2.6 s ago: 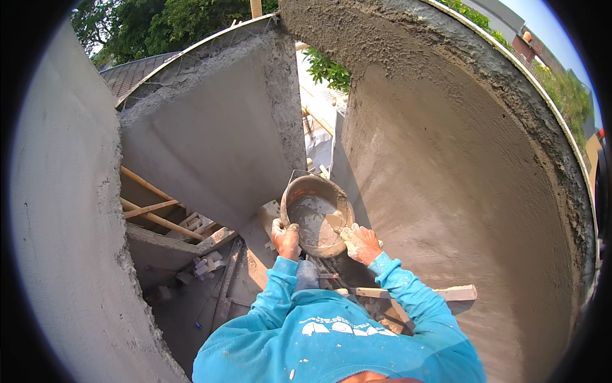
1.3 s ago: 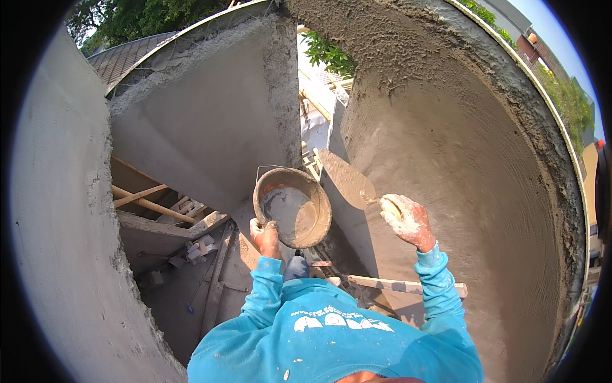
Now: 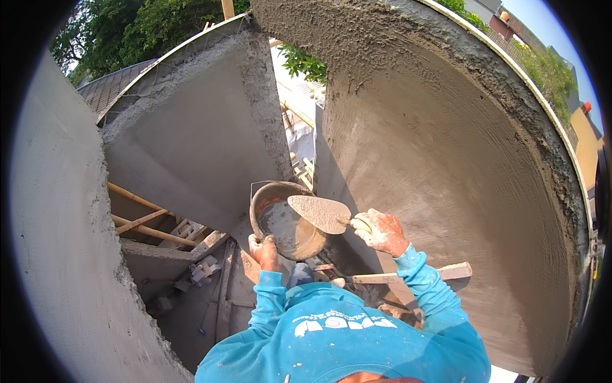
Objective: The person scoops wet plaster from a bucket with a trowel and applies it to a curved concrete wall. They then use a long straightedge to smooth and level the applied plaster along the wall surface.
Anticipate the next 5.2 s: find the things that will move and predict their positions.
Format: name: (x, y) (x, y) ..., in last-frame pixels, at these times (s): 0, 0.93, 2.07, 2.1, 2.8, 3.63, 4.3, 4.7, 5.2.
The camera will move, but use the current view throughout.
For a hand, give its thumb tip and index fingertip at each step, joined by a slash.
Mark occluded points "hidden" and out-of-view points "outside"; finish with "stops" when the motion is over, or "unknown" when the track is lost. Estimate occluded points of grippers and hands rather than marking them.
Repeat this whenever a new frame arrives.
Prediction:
plaster-coated bucket with wire handle: (288, 221) (298, 222) (278, 230) (276, 232) (263, 245) (286, 230) (339, 226) (331, 225) (285, 226)
pointed trowel with wooden handle: (328, 216) (402, 173) (448, 111) (430, 121) (380, 102) (474, 115) (355, 241) (354, 230) (300, 169)
left hand: (272, 236)/(264, 234) (282, 238)/(274, 235) (266, 249)/(257, 247) (265, 248)/(256, 247) (252, 264)/(243, 261) (267, 244)/(258, 240) (317, 236)/(311, 229) (313, 233)/(306, 228) (267, 243)/(259, 241)
right hand: (361, 229)/(360, 217) (424, 203)/(425, 190) (466, 136)/(460, 131) (453, 144)/(449, 139) (402, 125)/(405, 118) (480, 157)/(477, 146) (363, 258)/(366, 249) (379, 258)/(383, 242) (372, 180)/(359, 155)

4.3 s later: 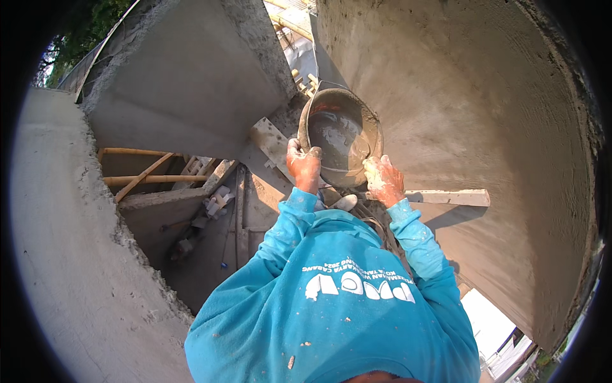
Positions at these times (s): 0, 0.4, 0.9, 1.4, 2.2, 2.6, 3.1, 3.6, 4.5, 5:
plaster-coated bucket with wire handle: (340, 137) (332, 136) (280, 143) (256, 163) (252, 176) (256, 173) (275, 159) (321, 141) (263, 156) (234, 209)
pointed trowel with wooden handle: (361, 153) (358, 140) (261, 63) (449, 24) outside outside (506, 20) (346, 146) outside (363, 17)
left hand: (316, 150)/(308, 142) (312, 147)/(304, 142) (263, 164)/(254, 164) (243, 184)/(235, 184) (244, 197)/(239, 200) (246, 195)/(240, 195) (260, 182)/(248, 180) (300, 157)/(293, 152) (253, 178)/(242, 179) (229, 230)/(223, 240)
right hand: (372, 173)/(374, 163) (389, 174)/(393, 155) (363, 62)/(343, 35) (467, 64)/(468, 51) (457, 9)/outside (526, 42)/(526, 15) (504, 70)/(505, 58) (376, 167)/(372, 155) outside (385, 35)/(390, 29)

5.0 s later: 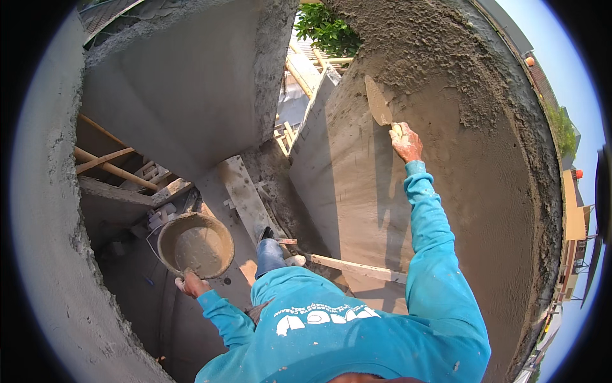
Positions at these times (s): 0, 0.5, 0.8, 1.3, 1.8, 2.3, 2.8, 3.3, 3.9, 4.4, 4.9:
plaster-coated bucket with wire handle: (195, 246) (204, 237) (218, 220) (273, 205) (321, 211) (285, 213) (253, 209) (299, 219) (330, 232) (352, 234) (360, 224)
pointed trowel with wooden handle: (381, 107) (451, 99) (365, 195) (398, 215) (318, 222) (335, 203) (458, 202) (354, 248) (323, 238) (335, 235) (335, 227)
left hand: (187, 267)/(177, 273) (194, 258)/(186, 260) (199, 239)/(191, 237) (243, 214)/(236, 209) (280, 210)/(275, 203) (253, 210)/(246, 207) (228, 220)/(219, 215) (269, 219)/(260, 213) (297, 222)/(296, 216) (320, 208)/(321, 201) (328, 198)/(331, 190)
right hand: (393, 131)/(399, 126) (467, 146)/(475, 133) (437, 235)/(431, 202) (401, 253)/(408, 240) (327, 251)/(330, 236) (378, 244)/(381, 224) (442, 240)/(442, 232) (357, 283)/(362, 275) (323, 265)/(324, 258) (319, 259)/(327, 253) (306, 245)/(316, 242)

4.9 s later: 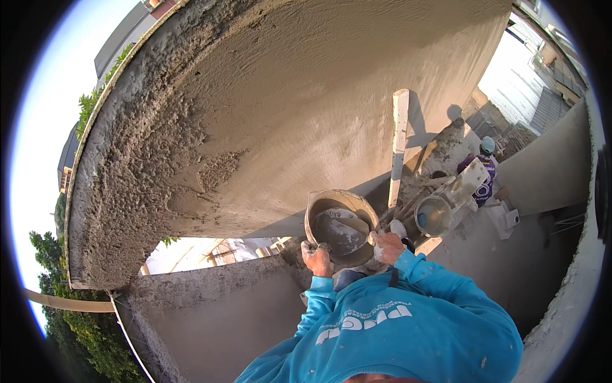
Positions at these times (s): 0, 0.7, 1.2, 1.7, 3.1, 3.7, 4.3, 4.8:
plaster-coated bucket with wire handle: (341, 228) (333, 231) (349, 223) (423, 188) (462, 189) stops
pointed trowel with wooden handle: (352, 223) (340, 233) (356, 222) (434, 205) hidden hidden hidden (438, 245)
long metal straightedge: (399, 146) (399, 146) (399, 146) (399, 146) (399, 146) (396, 146) (387, 154) (365, 121)
left hand: (322, 245)/(314, 243) (315, 247)/(308, 247) (331, 239)/(325, 236) (410, 206)/(400, 195) (355, 292)/(351, 293) (360, 281)/(358, 281) (386, 216)/(363, 212) (381, 166)/(351, 178)
right hand: (373, 251)/(369, 241) (363, 258)/(360, 245) (350, 225)/(353, 214) (439, 171)/(433, 177) (455, 173)/(458, 174) (389, 134)/(401, 122) (383, 162)/(395, 128) (341, 129)/(349, 66)

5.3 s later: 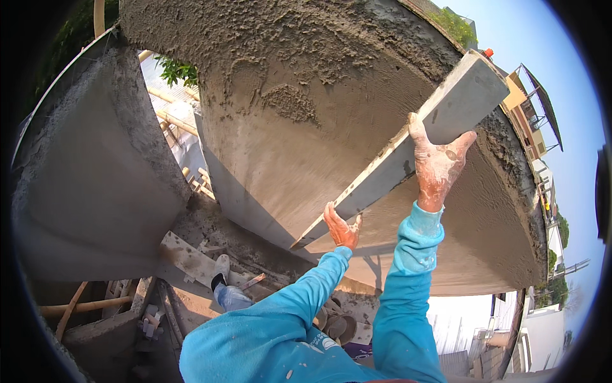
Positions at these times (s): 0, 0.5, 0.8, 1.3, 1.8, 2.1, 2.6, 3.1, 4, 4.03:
long metal straightedge: (387, 168) (382, 140) (377, 126) (376, 125) (343, 108) (359, 117) (311, 106) (292, 109) (307, 114) (295, 117)
left hand: (359, 217)/(331, 201) (359, 193)/(335, 176) (364, 173)/(345, 159) (368, 170)/(348, 158) (352, 151)/(328, 140) (360, 163)/(336, 152) (328, 139)/(301, 131) (315, 131)/(286, 122) (326, 143)/(299, 132) (315, 135)/(287, 125)
right hand: (411, 118)/(452, 120) (443, 130)/(481, 119) (469, 203)/(484, 206) (467, 217)/(477, 218) (458, 206)/(472, 212) stops

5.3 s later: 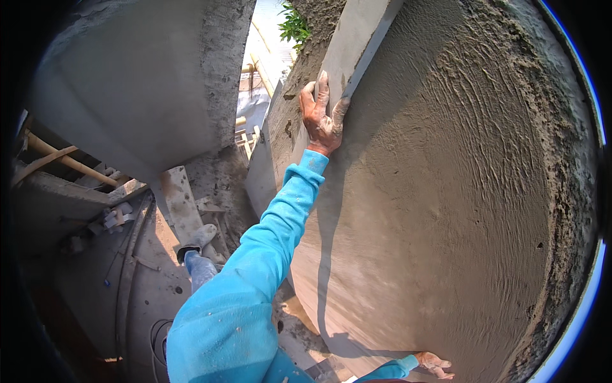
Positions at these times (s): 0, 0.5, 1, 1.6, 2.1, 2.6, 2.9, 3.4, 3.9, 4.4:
long metal straightedge: (339, 75) (356, 91) (437, 232) (351, 74) (302, 28) (356, 86) (308, 50) (319, 64) (368, 110) (354, 120)
left hand: (350, 103)/(324, 75) (365, 126)/(340, 96) (405, 264)/(397, 242) (355, 112)/(329, 83) (317, 41)/(295, 27) (355, 128)/(330, 100) (320, 66)/(299, 50) (328, 92)/(303, 74) (364, 157)/(339, 128) (368, 151)/(340, 122)

